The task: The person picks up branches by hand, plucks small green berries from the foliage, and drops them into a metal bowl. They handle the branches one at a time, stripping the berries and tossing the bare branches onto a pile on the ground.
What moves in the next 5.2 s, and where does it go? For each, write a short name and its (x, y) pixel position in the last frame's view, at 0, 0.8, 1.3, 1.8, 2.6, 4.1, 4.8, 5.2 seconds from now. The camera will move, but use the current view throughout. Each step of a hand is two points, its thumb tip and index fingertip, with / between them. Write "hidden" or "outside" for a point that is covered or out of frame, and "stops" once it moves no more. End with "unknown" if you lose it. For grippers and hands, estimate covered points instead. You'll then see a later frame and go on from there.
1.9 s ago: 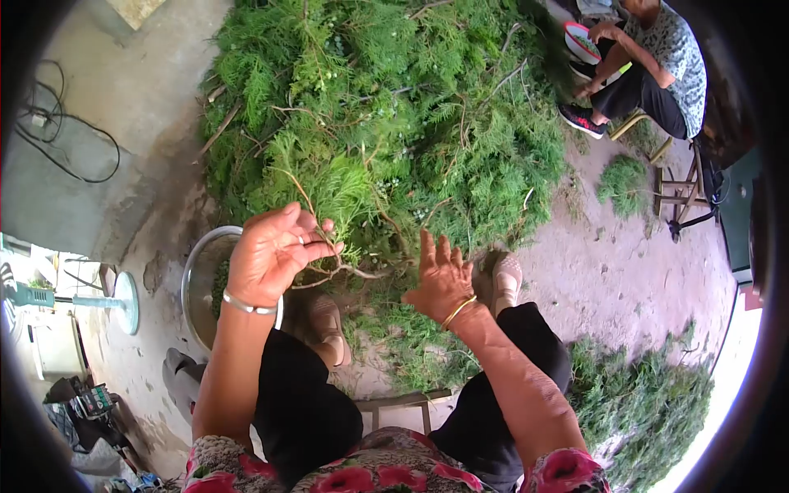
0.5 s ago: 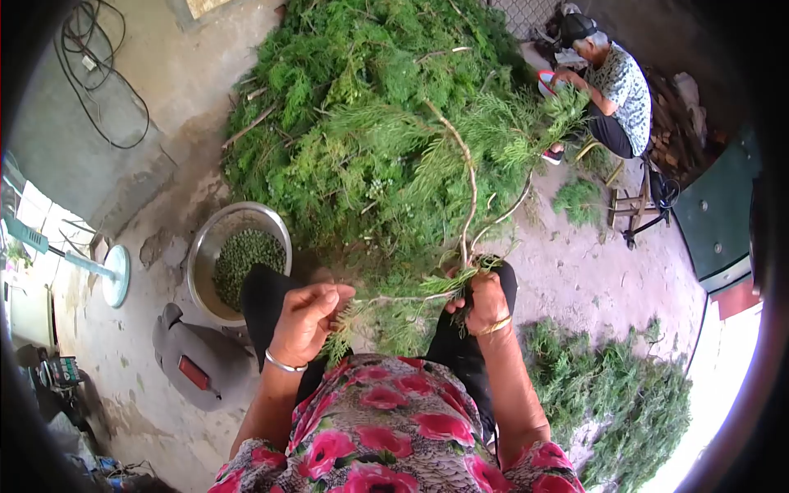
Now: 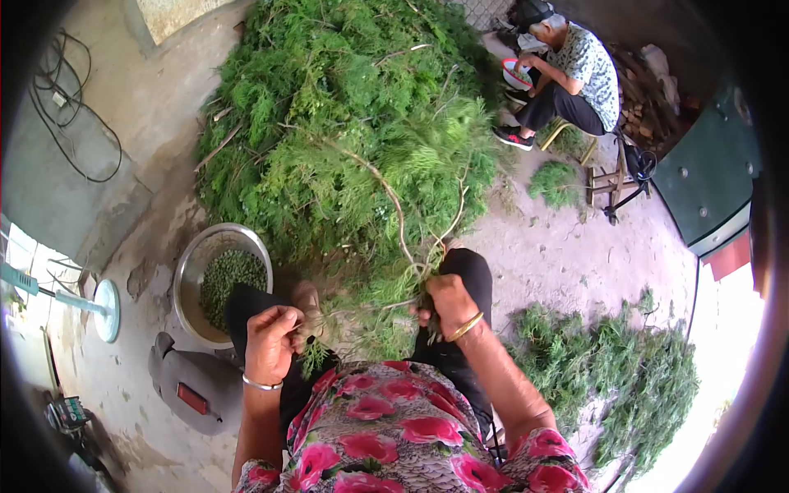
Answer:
cypress sprig with orange-brown stem: hidden (361, 203) (361, 203) (362, 197) (368, 170) stops
left hand: (293, 313)/(299, 318) (344, 274)/(346, 278) (375, 241)/(369, 240) (368, 217)/(367, 218) (373, 223)/(372, 216) (349, 198)/(349, 198) (335, 183)/(339, 185) (354, 189)/(353, 200)
right hand: (428, 277)/(418, 291) (543, 243)/(539, 243) (425, 175)/(418, 179) (417, 182)/(409, 189) (376, 181)/(372, 192) (368, 185)/(369, 187) (376, 174)/(382, 178) (372, 180)/(376, 183)

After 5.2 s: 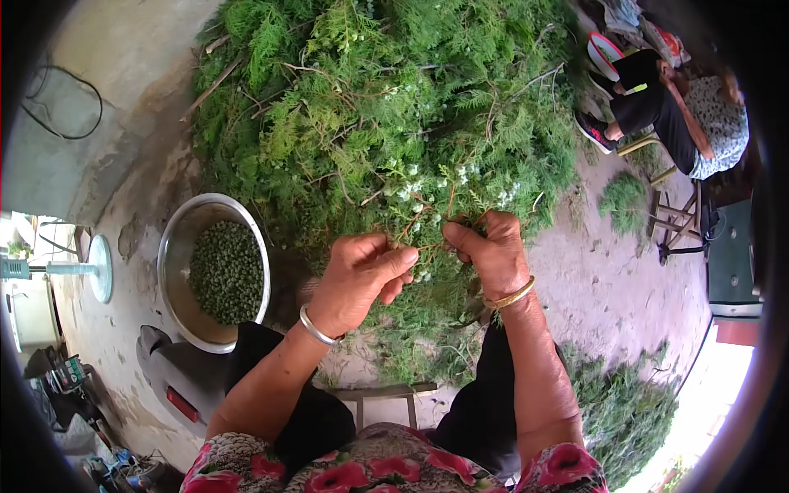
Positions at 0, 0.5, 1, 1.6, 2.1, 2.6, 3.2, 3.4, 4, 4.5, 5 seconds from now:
cypress sprig with orange-brown stem: (438, 212) (475, 190) (446, 208) (456, 197) (403, 219) (410, 222) (398, 226) (392, 226) (399, 230) (416, 221) (410, 226)
handful of green berries: hidden (387, 291) (419, 282) (395, 281) (387, 276) (380, 271) hidden hidden hidden (362, 259) (365, 261)
left hand: (412, 253)/(405, 270) (396, 272)/(402, 287) (428, 262)/(429, 269) (392, 258)/(407, 270) (390, 246)/(389, 250) (390, 245)/(393, 259) (403, 247)/(397, 263) (398, 240)/(388, 261) (400, 258)/(372, 276) (363, 237)/(373, 235) (371, 241)/(374, 245)
right hand: (446, 228)/(451, 233) (482, 201)/(482, 207) (444, 227)/(451, 236) (464, 210)/(464, 216) (429, 239)/(434, 243) (429, 243)/(432, 247) (422, 251)/(427, 251) (421, 254)/(424, 253) (423, 257)/(430, 261) (438, 236)/(443, 242) (430, 244)/(439, 251)

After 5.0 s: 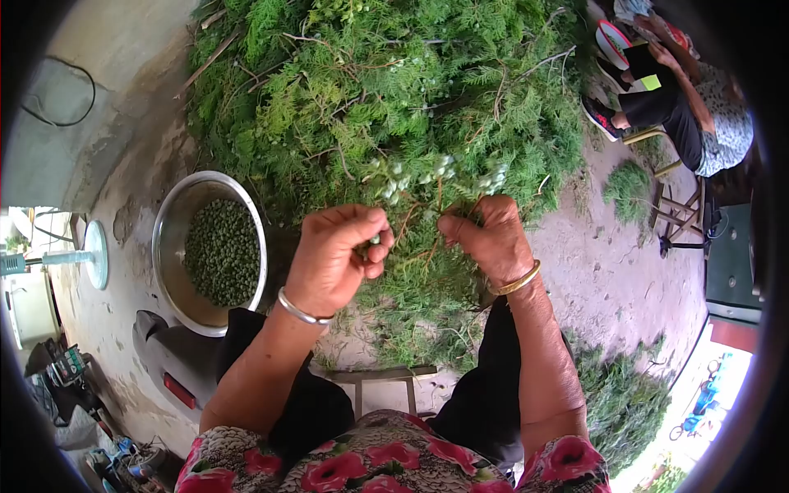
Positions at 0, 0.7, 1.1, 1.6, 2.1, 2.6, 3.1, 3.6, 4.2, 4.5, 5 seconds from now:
cypress sprig with orange-brown stem: (434, 202) (417, 216) (413, 218) (429, 209) (414, 223) (411, 230) (403, 230) (399, 264) (408, 263) (401, 269) (398, 274)
handful of green berries: (371, 242) hidden hidden (207, 224) hidden hidden hidden hidden hidden hidden hidden
left hand: (377, 220)/(381, 223) (409, 234)/(404, 239) (410, 236)/(407, 243) (207, 222)/(206, 210) (370, 233)/(358, 191) (401, 225)/(398, 208) (362, 195)/(361, 186) (375, 218)/(378, 218) (403, 264)/(405, 263) (371, 246)/(379, 244) (391, 252)/(386, 254)
right hand: (440, 223)/(450, 231) (423, 239)/(445, 246) (423, 244)/(443, 249) (442, 222)/(449, 231) (431, 246)/(455, 255) (419, 256)/(437, 258) (412, 245)/(451, 255) (416, 280)/(444, 285) (422, 291)/(433, 292) (419, 291)/(435, 290) (413, 299)/(426, 295)

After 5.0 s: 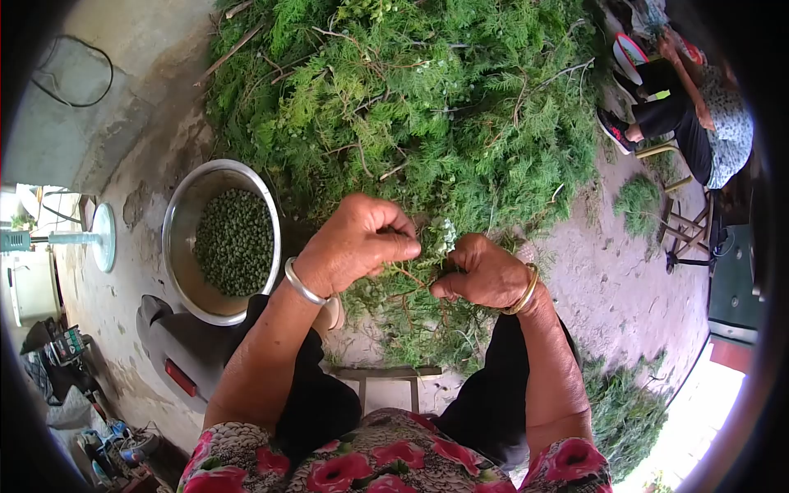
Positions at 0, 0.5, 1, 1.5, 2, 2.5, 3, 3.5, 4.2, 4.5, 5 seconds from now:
cypress sprig with orange-brown stem: (419, 269) (427, 258) (430, 234) (435, 226) (442, 233) (467, 211) (442, 219) (425, 257) (421, 259) (428, 253) (421, 261)
handful of green berries: hidden hidden hidden hidden hidden hidden hidden hidden (380, 201) (414, 240) (401, 225)
left hand: (416, 246)/(410, 248) (393, 202)/(386, 215) (373, 184)/(374, 198) (374, 170)/(393, 182) (415, 235)/(408, 229) (219, 196)/(220, 193) (219, 180)/(222, 180) (419, 240)/(412, 240) (374, 184)/(390, 189) (445, 267)/(430, 230) (412, 238)/(411, 229)
right hand: (432, 294)/(445, 291) (445, 277)/(464, 277) (449, 258)/(458, 260) (454, 233)/(459, 242) (456, 254)/(475, 262) (490, 218)/(496, 228) (462, 233)/(481, 246) (442, 279)/(453, 279) (436, 278)/(456, 274) (440, 282)/(445, 278) (435, 277)/(438, 272)

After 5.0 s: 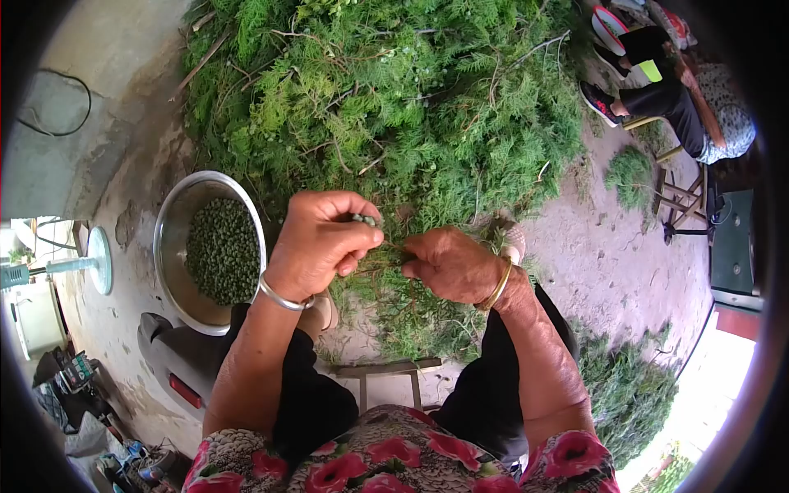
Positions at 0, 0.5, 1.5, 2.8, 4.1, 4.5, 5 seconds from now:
cypress sprig with orange-brown stem: (394, 256) (391, 258) (404, 203) (441, 163) (401, 139) (466, 192) (416, 402)
handful of green berries: (365, 222) (328, 217) hidden hidden hidden hidden hidden
left hand: (377, 234)/(375, 225) (333, 195)/(349, 198) (252, 187)/(257, 175) (387, 213)/(396, 207) (377, 205)/(359, 223) (424, 261)/(403, 274) (405, 428)/(377, 444)
right hand: (410, 271)/(414, 265) (415, 272)/(422, 266) (433, 200)/(421, 217) (486, 159)/(453, 158) (403, 250)/(404, 218) (434, 317)/(443, 290) outside

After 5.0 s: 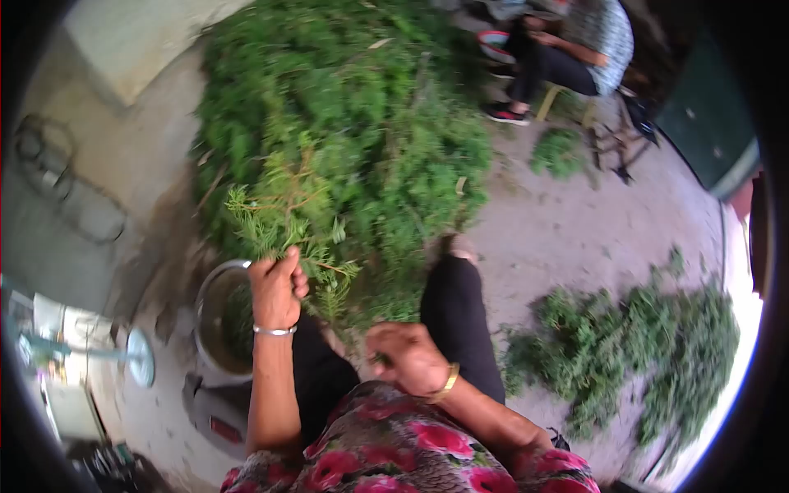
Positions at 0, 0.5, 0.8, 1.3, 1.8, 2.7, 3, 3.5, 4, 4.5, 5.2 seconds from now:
cypress sprig with orange-brown stem: (290, 222) (326, 254) (318, 246) (310, 230) (223, 311) (161, 372) (177, 343) (214, 332) (250, 336) (283, 333) (246, 324)
left hand: (297, 247)/(291, 264) (302, 298)/(301, 315) (288, 293)/(292, 320) (275, 279)/(285, 305) (207, 342)/(213, 351) (162, 396)/(168, 392) (181, 379)/(188, 383) (208, 378)/(217, 388) (231, 383)/(240, 395) (260, 372)/(267, 382) (231, 364)/(239, 373)
right hand: (371, 352)/(372, 355) (380, 338)/(376, 343) (382, 336)/(374, 351) (405, 323)/(399, 334) (477, 258)/(426, 258) (209, 346)/(215, 343) (250, 353)/(255, 329) (272, 334)/(274, 324) (308, 317)/(300, 315) (334, 299)/(331, 297) (340, 316)/(336, 323)

